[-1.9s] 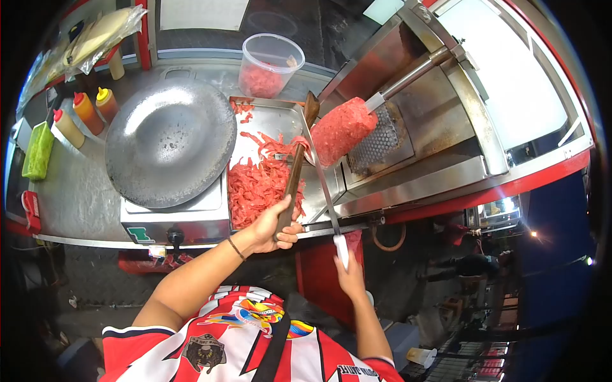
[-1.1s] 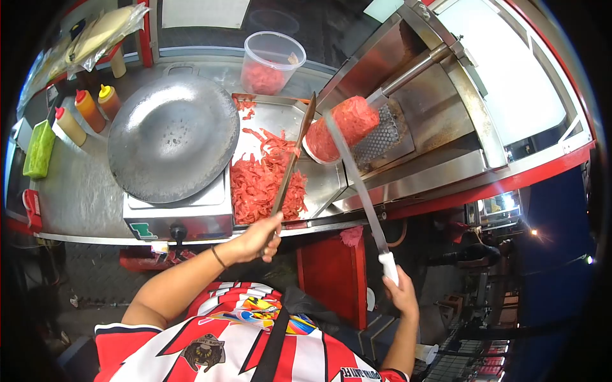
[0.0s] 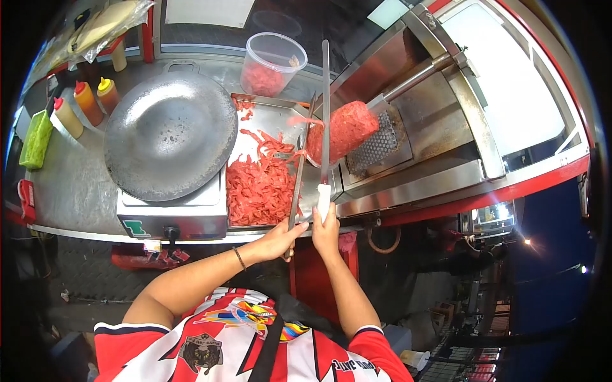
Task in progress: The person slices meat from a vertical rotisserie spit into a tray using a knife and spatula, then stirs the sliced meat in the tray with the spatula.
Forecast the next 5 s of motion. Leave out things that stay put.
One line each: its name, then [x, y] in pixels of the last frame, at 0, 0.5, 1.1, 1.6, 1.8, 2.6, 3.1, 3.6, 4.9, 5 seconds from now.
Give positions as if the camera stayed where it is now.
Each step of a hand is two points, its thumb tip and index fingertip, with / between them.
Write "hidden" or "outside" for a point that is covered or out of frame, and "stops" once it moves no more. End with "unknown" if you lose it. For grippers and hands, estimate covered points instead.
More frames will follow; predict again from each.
long knife with white handle: [326, 138] [324, 194] [348, 222] [355, 150] [359, 113] [324, 156] [321, 184] [342, 219] [332, 164] [333, 139]
long wooden spatula: [299, 178] [299, 164] [292, 164] [293, 184] [295, 187] [301, 173] [298, 166] [291, 167] [297, 179] [298, 179]
left hand: [306, 223]/[299, 233] [294, 192]/[299, 217] [277, 189]/[278, 215] [293, 244]/[287, 242] [296, 248]/[286, 242] [309, 221]/[302, 229] [298, 197]/[297, 216] [279, 188]/[282, 210] [300, 234]/[290, 239] [301, 235]/[290, 242]
right hand: [315, 209]/[321, 207] [331, 258]/[337, 256] [375, 289]/[381, 285] [339, 235]/[341, 232] [330, 193]/[334, 194] [316, 230]/[321, 228] [326, 252]/[331, 250] [364, 284]/[370, 282] [313, 234]/[317, 230] [316, 215]/[322, 212]

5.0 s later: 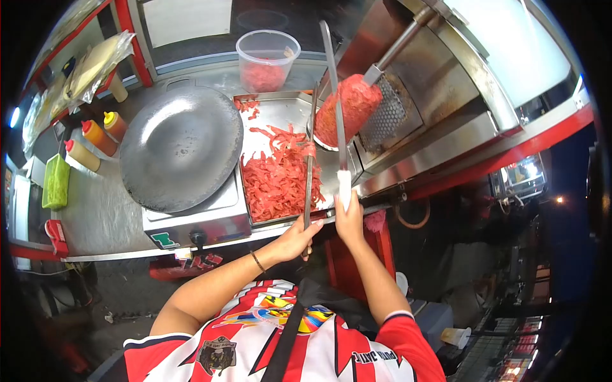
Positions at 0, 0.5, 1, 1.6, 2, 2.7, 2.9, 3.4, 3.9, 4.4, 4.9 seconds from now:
long knife with white handle: [339, 119] [334, 143] [341, 175] [375, 204] [374, 140] [362, 99] [355, 106] [339, 116] [346, 121] [328, 119] [345, 178]
long wooden spatula: [310, 166] [312, 157] [308, 154] [298, 157] [306, 174] [309, 165] [309, 164] [310, 163] [309, 171] [311, 163] [305, 152]
left hand: [322, 221]/[312, 229] [324, 204]/[316, 217] [315, 182]/[315, 202] [291, 186]/[293, 208] [314, 226]/[305, 236] [322, 217]/[315, 224] [322, 213]/[316, 220] [323, 212]/[318, 219] [324, 231]/[313, 234] [326, 209]/[320, 218] [305, 179]/[309, 202]
right hand: [337, 199]/[342, 195] [341, 217]/[345, 214] [356, 242]/[362, 239] [410, 266]/[417, 262] [380, 236]/[383, 234] [340, 185]/[344, 185] [337, 192]/[340, 189] [338, 200]/[341, 200] [332, 202]/[338, 197] [334, 197]/[340, 193] [362, 250]/[370, 245]

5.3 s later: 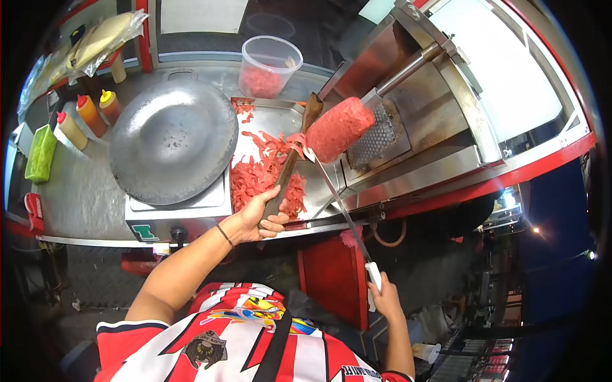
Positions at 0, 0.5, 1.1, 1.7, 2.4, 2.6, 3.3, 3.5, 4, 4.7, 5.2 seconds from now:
long knife with white handle: [345, 215] [357, 215] [344, 111] [322, 167] [346, 212] [349, 215] [354, 213] [362, 209] [348, 105] [319, 137] [329, 198]
long wooden spatula: [290, 164] [286, 166] [298, 186] [299, 170] [290, 165] [290, 165] [289, 168] [285, 171] [296, 186] [301, 171] [295, 161]
left hand: [278, 186]/[280, 208] [274, 194]/[272, 215] [305, 235]/[297, 234] [308, 205]/[303, 220] [284, 186]/[286, 207] [282, 188]/[283, 209] [278, 197]/[276, 218] [273, 208]/[272, 229] [303, 240]/[292, 244] [308, 212]/[303, 224] [287, 184]/[291, 206]
right hand: [370, 284]/[378, 281] [387, 283]/[394, 279] [324, 195]/[329, 192] [322, 238]/[328, 235] [371, 281]/[379, 278] [377, 282]/[384, 279] [386, 280]/[394, 275] [393, 283]/[399, 281] [324, 186]/[330, 184] [317, 208]/[323, 205] [339, 266]/[346, 264]

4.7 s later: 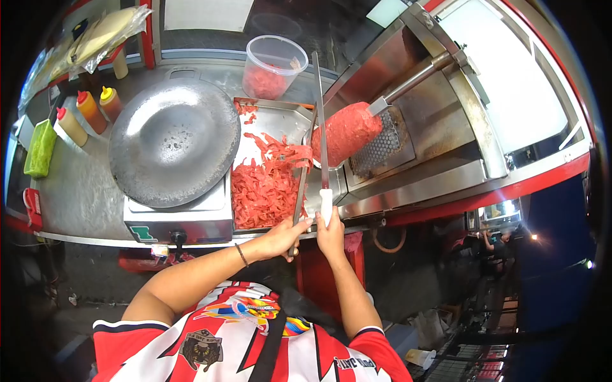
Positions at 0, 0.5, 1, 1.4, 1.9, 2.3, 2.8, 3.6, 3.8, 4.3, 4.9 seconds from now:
long knife with white handle: [322, 141] [330, 204] [360, 204] [351, 116] [323, 172] [327, 193] [353, 223] [357, 217] [364, 179] [345, 154] [331, 146]
long wooden spatula: [303, 177] [298, 167] [290, 175] [299, 188] [303, 176] [301, 167] [295, 168] [285, 173] [285, 179] [299, 189] [304, 179]
left hand: [310, 219]/[303, 231] [289, 190]/[293, 212] [279, 216]/[278, 236] [303, 242]/[296, 242] [309, 217]/[304, 225] [297, 197]/[298, 218] [281, 193]/[281, 216] [268, 207]/[266, 229] [274, 224]/[271, 243] [304, 242]/[294, 246] [311, 223]/[306, 230]
right hand: [318, 214]/[325, 211] [338, 272]/[345, 270] [374, 285]/[378, 282] [322, 195]/[328, 195] [316, 241]/[325, 229] [336, 266]/[342, 261] [380, 287]/[386, 284] [390, 286]/[396, 284] [369, 267]/[372, 265] [313, 230]/[317, 226] [316, 222]/[322, 217]

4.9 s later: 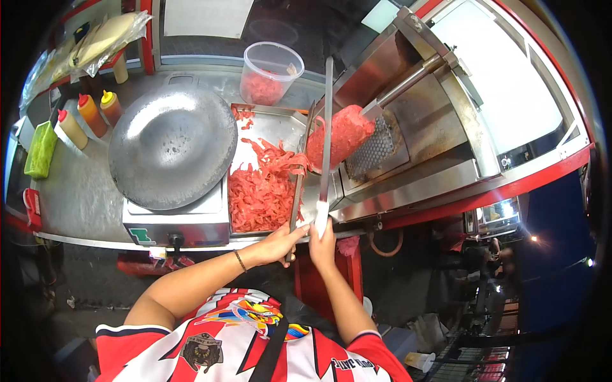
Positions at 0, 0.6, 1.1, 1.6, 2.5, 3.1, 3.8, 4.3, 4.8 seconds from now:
long knife with white handle: [326, 151] [316, 175] [348, 239] [359, 235] [352, 191] [331, 165] [320, 190] [341, 220] [349, 222]
long wooden spatula: [299, 182] [300, 173] [297, 182] [291, 187] [286, 177] [296, 185] [296, 174] [291, 174] [284, 178]
left hand: [307, 225]/[302, 233] [304, 203]/[303, 223] [283, 194]/[287, 215] [276, 199]/[280, 219] [274, 226]/[269, 240] [301, 237]/[296, 235] [301, 205]/[297, 223] [280, 195]/[282, 218] unknown
right hand: [312, 225]/[318, 221] [322, 244]/[330, 241] [364, 289]/[369, 282] [382, 294]/[386, 283] [366, 281]/[368, 278] [309, 236]/[315, 231] [318, 254]/[325, 253] [361, 289]/[367, 286] [378, 291]/[384, 286]

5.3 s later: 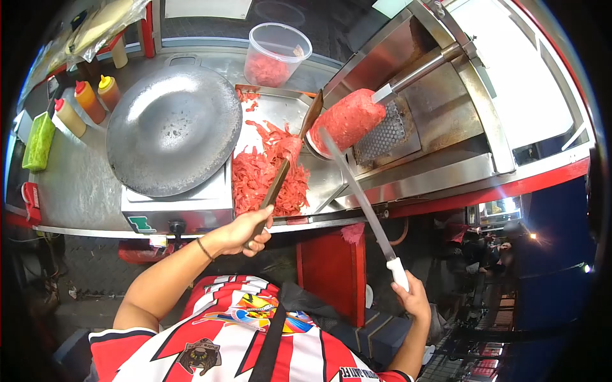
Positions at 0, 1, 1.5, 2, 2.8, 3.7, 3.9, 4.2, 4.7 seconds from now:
long knife with white handle: [366, 205] [331, 164] [348, 128] [342, 111] [325, 155] [357, 213] [353, 207] [365, 164] [341, 141]
long wooden spatula: [284, 167] [306, 166] [303, 175] [305, 178] [307, 161] [291, 162] [289, 164] [291, 177] [300, 178]
left hand: [271, 206]/[270, 227] [313, 207]/[309, 218] [309, 224]/[304, 232] [314, 227]/[308, 223] [307, 189]/[308, 211] [280, 188]/[280, 209] [276, 191]/[276, 213] [287, 223]/[282, 237] [306, 230]/[300, 228]
right hand: [392, 281]/[395, 279] [319, 235]/[325, 228] [337, 212]/[341, 213] [323, 189]/[329, 188] [331, 231]/[337, 225] [385, 289]/[392, 284] [383, 286]/[390, 281] [357, 258]/[360, 256] [318, 216]/[323, 213]

